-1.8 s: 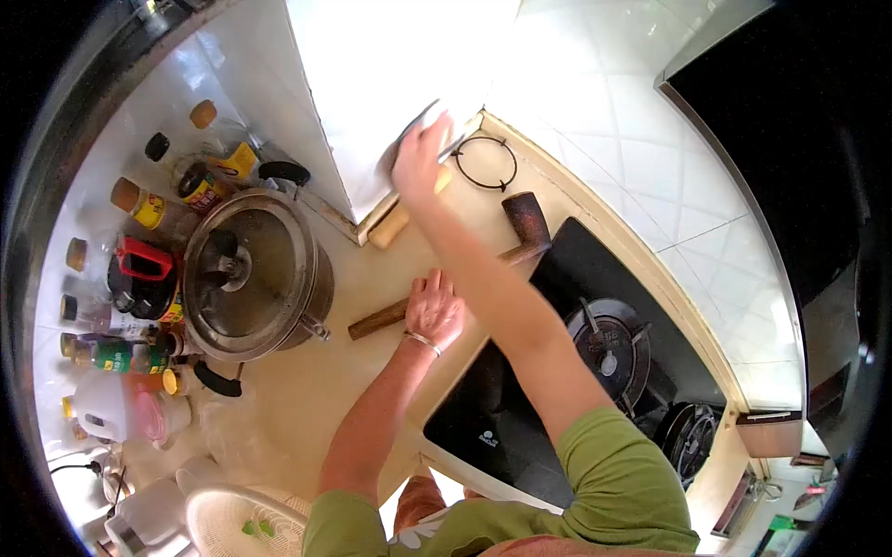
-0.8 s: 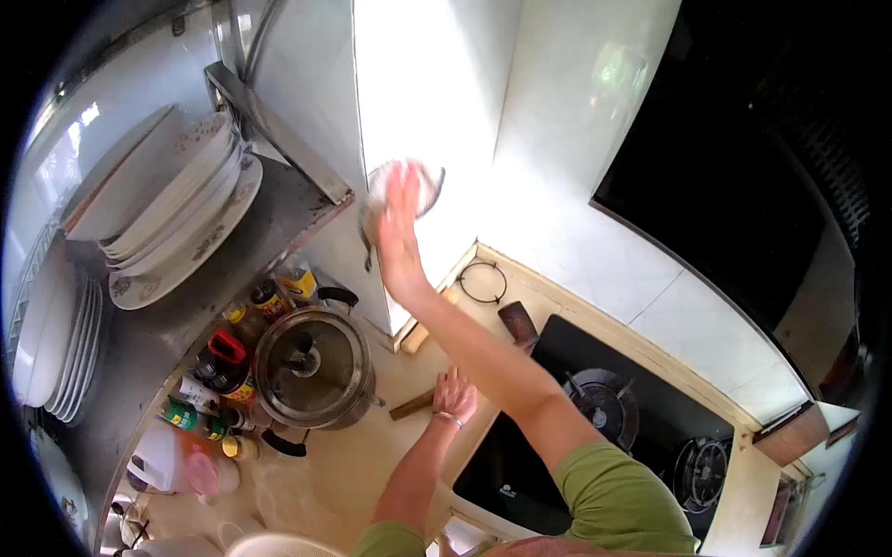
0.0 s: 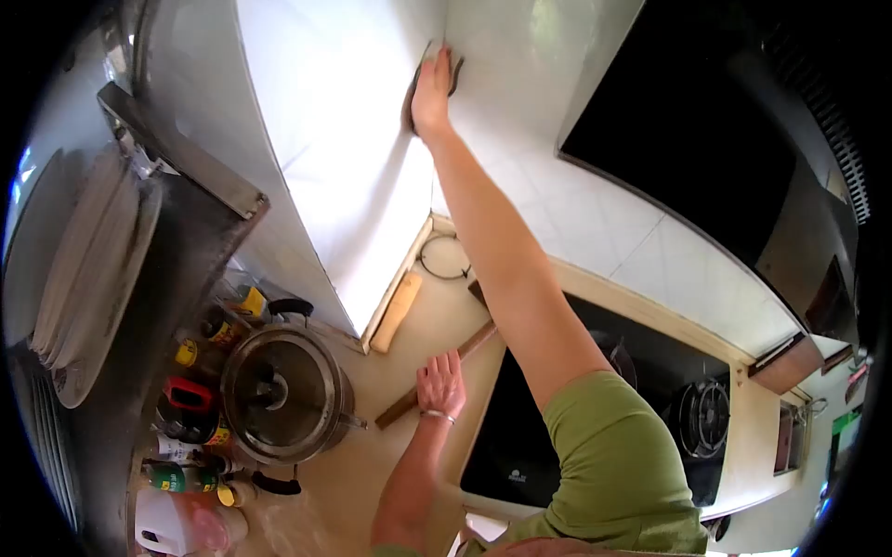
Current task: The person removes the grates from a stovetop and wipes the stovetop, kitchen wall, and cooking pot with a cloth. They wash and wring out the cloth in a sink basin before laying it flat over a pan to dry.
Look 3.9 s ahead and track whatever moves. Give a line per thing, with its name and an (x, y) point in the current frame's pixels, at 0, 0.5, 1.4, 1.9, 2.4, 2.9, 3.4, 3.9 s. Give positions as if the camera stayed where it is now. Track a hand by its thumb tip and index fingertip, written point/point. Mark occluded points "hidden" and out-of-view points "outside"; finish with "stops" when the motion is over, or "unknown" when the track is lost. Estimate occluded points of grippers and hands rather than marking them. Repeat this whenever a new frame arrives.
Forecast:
off-white cleaning cloth with dark trim: (432, 79) (398, 227) (467, 136) (541, 243) (314, 354) (267, 398) (233, 431) (244, 354)
left hand: (452, 366)/(451, 354) (455, 372)/(451, 363) (451, 370)/(447, 354) (452, 371)/(450, 357) (331, 451)/(323, 435) (296, 404)/(259, 381) (288, 405)/(271, 387) (276, 401)/(274, 399)
right hand: (428, 64)/(442, 50) (383, 212)/(400, 194) (466, 167)/(447, 150) (542, 242)/(526, 235) (308, 344)/(297, 333) (229, 377)/(236, 366) (241, 439)/(244, 424) (250, 343)/(241, 358)

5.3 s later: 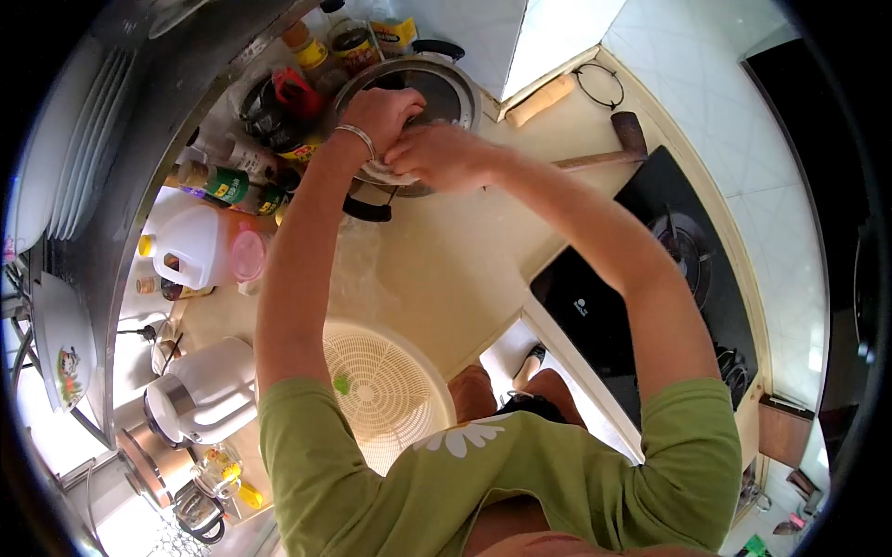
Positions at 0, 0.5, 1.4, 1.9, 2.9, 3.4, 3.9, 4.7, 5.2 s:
off-white cleaning cloth with dark trim: (393, 170) (444, 78) (330, 121) (425, 79) (473, 253) (413, 251) (490, 266) (343, 382) (418, 368)
cream plastic colander: (369, 390) (369, 390) (369, 390) (369, 390) (369, 390) (369, 390) (356, 407) (367, 507) (397, 479)
left hand: (417, 108)/(419, 103) (412, 106)/(416, 102) (410, 110)/(416, 102) (406, 106)/(408, 105) (363, 129)/(365, 105) (270, 457)/(263, 446) (351, 479)/(343, 459) outside/(368, 540) (388, 541)/(370, 517)
right hand: (413, 168)/(402, 167) (435, 75)/(430, 71) (336, 127)/(351, 118) (425, 83)/(417, 78) (498, 227)/(494, 209) (433, 263)/(419, 250) (509, 265)/(496, 260) (344, 399)/(333, 395) (407, 402)/(392, 398)

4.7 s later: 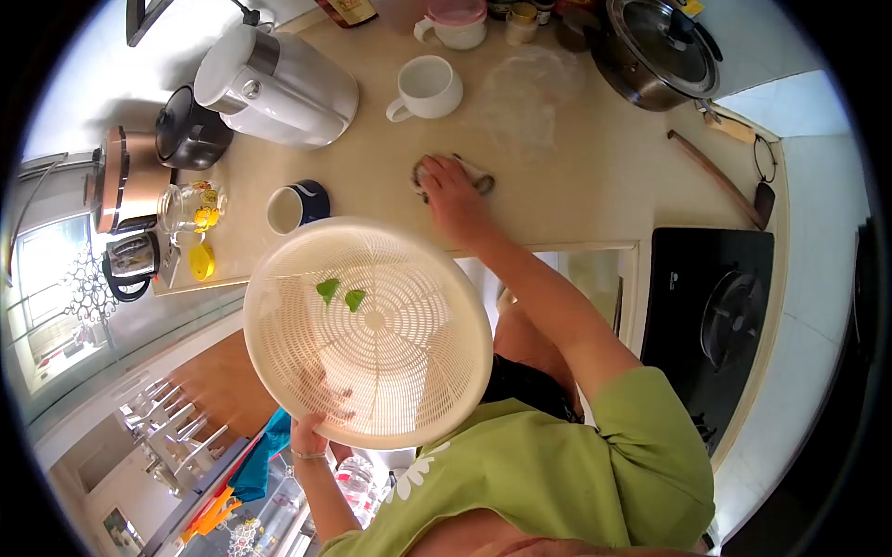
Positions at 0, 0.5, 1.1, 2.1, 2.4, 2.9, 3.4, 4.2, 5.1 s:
off-white cleaning cloth with dark trim: (449, 177) (544, 215) (669, 228) (614, 449) (593, 504) (569, 553) outside outside (583, 547)
cream plastic colander: (368, 331) (445, 314) (604, 263) (625, 220) (633, 220) (643, 443) hidden hidden outside
left hand: (320, 418)/(317, 381) (354, 393)/(348, 351) (480, 316)/(481, 258) (540, 235)/(543, 214) (556, 230)/(547, 219) (599, 427)/(601, 402) (621, 536)/(624, 530) outside outside
right hand: (432, 195)/(426, 182) (509, 239)/(499, 224) (637, 231)/(645, 210) (601, 456)/(609, 450) (582, 505)/(591, 504) (567, 549)/(575, 550) outside outside (579, 550)/(587, 546)

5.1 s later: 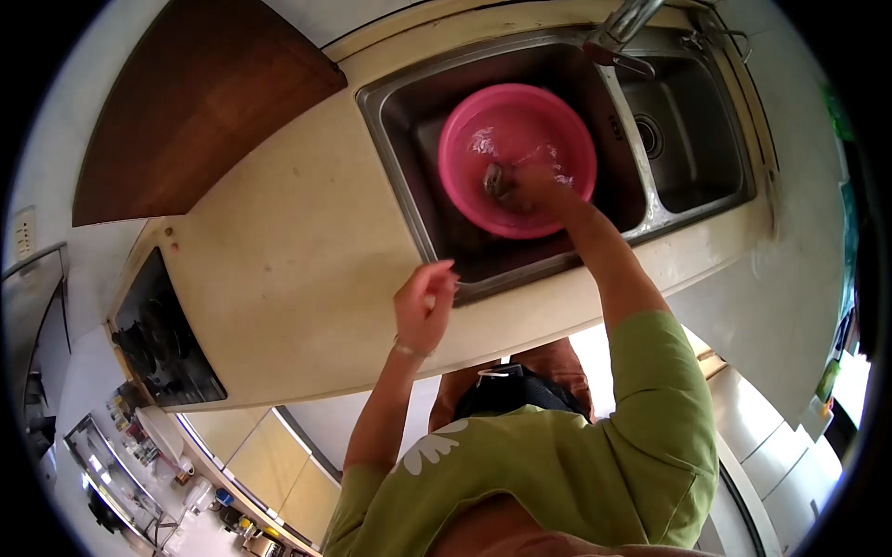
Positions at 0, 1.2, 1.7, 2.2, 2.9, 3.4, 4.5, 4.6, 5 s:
off-white cleaning cloth with dark trim: (502, 184) (686, 142) (692, 138) (702, 137) (716, 154) (715, 160) (738, 168) (748, 167) (731, 166)
brownish-beige dishcloth: hidden hidden hidden hidden hidden hidden (710, 154) (683, 162) (495, 247)
left hand: (449, 281)/(447, 263) (666, 116)/(677, 128) (676, 124)/(686, 137) (661, 153)/(650, 142) (495, 251)/(480, 237) (478, 256)/(471, 251) (708, 122)/(710, 138) (682, 122)/(684, 146) (499, 219)/(499, 218)
right hand: (510, 192)/(504, 168) (682, 123)/(685, 132) (700, 132)/(694, 139) (735, 112)/(718, 115) (749, 127)/(735, 125) (750, 136)/(738, 132) (757, 151)/(737, 142) (766, 151)/(746, 144) (754, 144)/(740, 140)

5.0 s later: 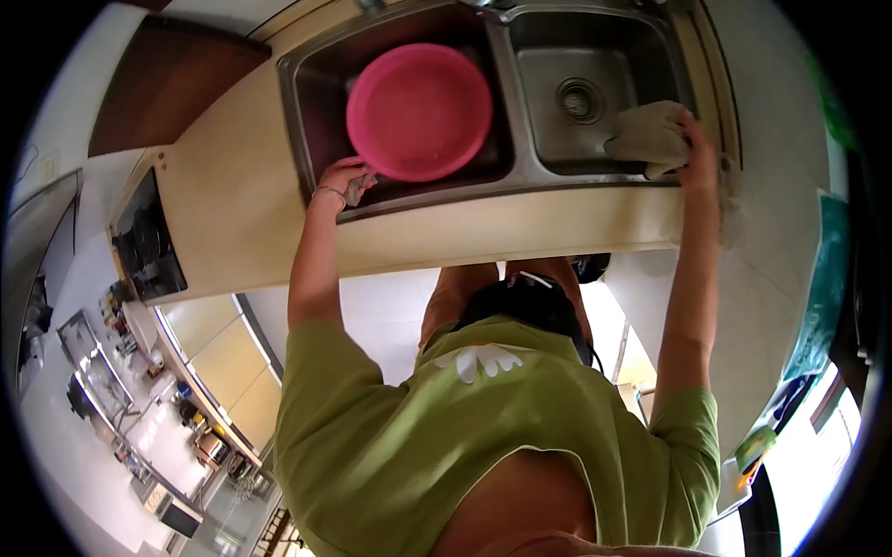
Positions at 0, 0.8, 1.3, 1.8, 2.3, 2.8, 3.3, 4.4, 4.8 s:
off-white cleaning cloth with dark trim: (649, 136) (616, 123) (617, 131) (660, 170) (657, 163) (657, 160) (640, 157) (685, 173) (661, 147)
brownish-beige dishcloth: (358, 185) (429, 144) (509, 108) (630, 93) (652, 113) (636, 94) (620, 98) (649, 161) (665, 107)
left hand: (365, 162)/(367, 161) (361, 171)/(362, 172) (499, 103)/(502, 81) (583, 64)/(597, 47) (625, 103)/(639, 82) (616, 77)/(617, 81) (602, 56)/(603, 54) (608, 47)/(624, 60) (654, 76)/(665, 85)
right hand: (685, 114)/(671, 109) (652, 91)/(643, 92) (634, 105)/(640, 95) (673, 124)/(672, 126) (677, 107)/(672, 107) (659, 113)/(657, 111) (643, 108)/(640, 97) (695, 134)/(669, 117) (713, 78)/(696, 81)

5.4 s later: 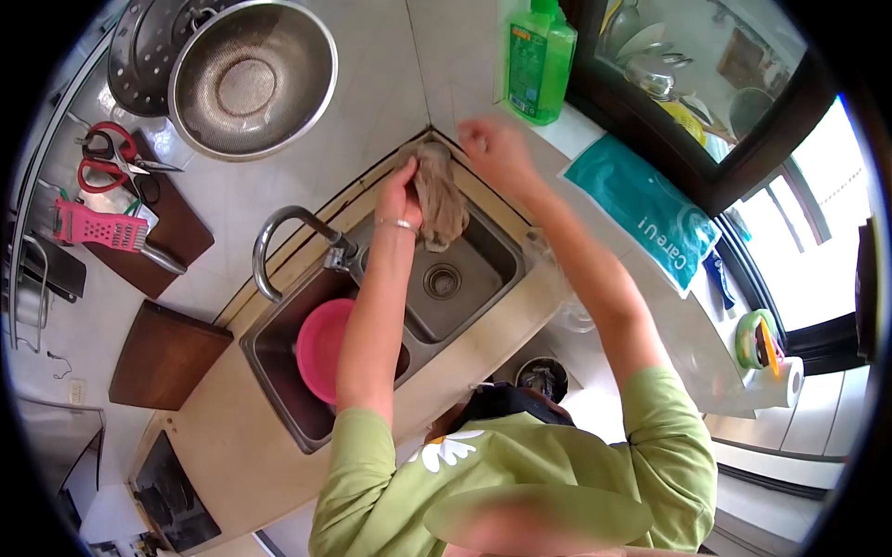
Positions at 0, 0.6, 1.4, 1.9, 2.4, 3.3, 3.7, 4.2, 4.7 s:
brownish-beige dishcloth: (439, 192) (526, 33) (523, 35) (442, 168) (431, 285) (450, 281) (430, 287) (427, 297) (448, 289)
left hand: (410, 157)/(420, 151) outside (476, 3)/outside (405, 154)/(419, 140) (409, 271)/(421, 267) (440, 278)/(450, 277) (416, 278)/(433, 267) (425, 278)/(440, 280) (436, 275)/(452, 274)
right hand: (466, 139)/(466, 129) outside outside (494, 190)/(465, 199) (414, 270)/(415, 263) (436, 273)/(439, 269) (418, 280)/(418, 275) (406, 295)/(425, 291) (414, 275)/(430, 274)

